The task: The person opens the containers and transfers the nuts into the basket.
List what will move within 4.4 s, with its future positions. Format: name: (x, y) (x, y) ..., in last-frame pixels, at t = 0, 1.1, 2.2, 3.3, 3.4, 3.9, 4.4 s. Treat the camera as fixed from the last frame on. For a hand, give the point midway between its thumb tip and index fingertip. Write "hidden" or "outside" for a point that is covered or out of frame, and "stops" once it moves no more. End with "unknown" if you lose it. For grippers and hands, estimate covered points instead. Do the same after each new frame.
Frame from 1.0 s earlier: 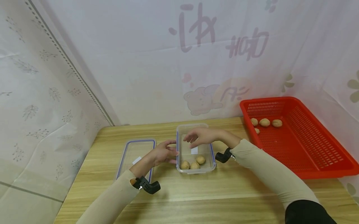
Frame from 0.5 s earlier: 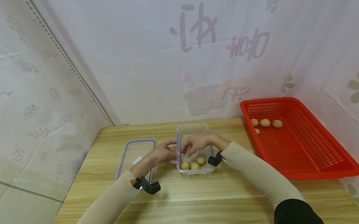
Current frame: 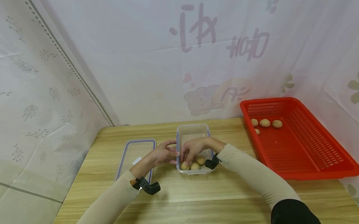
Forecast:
light brown walnut: (185, 166) (184, 166) (190, 154) (206, 140) (209, 138) (225, 133) (245, 127)
right hand: (179, 165) (180, 168) (186, 155) (202, 140) (204, 138) (221, 132) (241, 127)

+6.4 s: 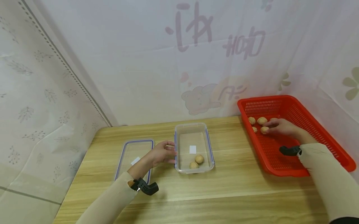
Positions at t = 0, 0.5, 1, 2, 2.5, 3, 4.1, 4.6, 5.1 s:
right hand: (261, 129) (262, 128) (264, 126) (259, 117) (246, 118) (230, 121) (201, 128) (189, 135) (185, 142)

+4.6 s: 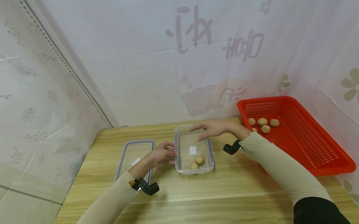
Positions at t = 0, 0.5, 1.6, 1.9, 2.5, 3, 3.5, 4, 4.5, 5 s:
light brown walnut: (199, 160) (199, 160) (199, 160) (199, 160) (199, 160) (195, 154) (194, 150) (196, 146) (200, 142) (210, 133)
right hand: (189, 136) (185, 143) (193, 159) (195, 161) (196, 161) (192, 156) (189, 152) (190, 149) (195, 143) (204, 135)

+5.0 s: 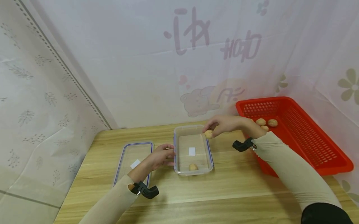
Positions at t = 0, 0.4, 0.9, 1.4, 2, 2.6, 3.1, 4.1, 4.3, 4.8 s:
light brown walnut: (209, 134) (223, 127) (242, 121) (258, 121) (270, 123) (275, 126) (276, 129) stops
right hand: (203, 136) (217, 129) (236, 122) (254, 122) (266, 123) (271, 126) (272, 129) (273, 128) (276, 124) (274, 114)

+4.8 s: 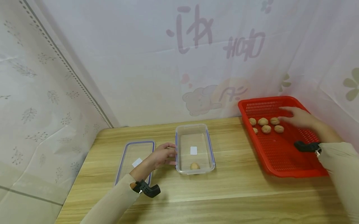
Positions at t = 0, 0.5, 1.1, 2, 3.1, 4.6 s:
right hand: (276, 114) (264, 112) (240, 114) (202, 128) (186, 154) (188, 171)

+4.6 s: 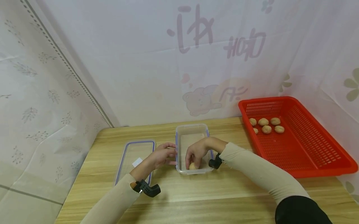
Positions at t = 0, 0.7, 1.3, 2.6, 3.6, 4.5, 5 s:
light brown walnut: (193, 166) (193, 165) (192, 151) (216, 127) (253, 123) (263, 132) (259, 138)
right hand: (189, 170) (188, 167) (187, 153) (211, 127) (249, 123) (258, 131) (253, 138)

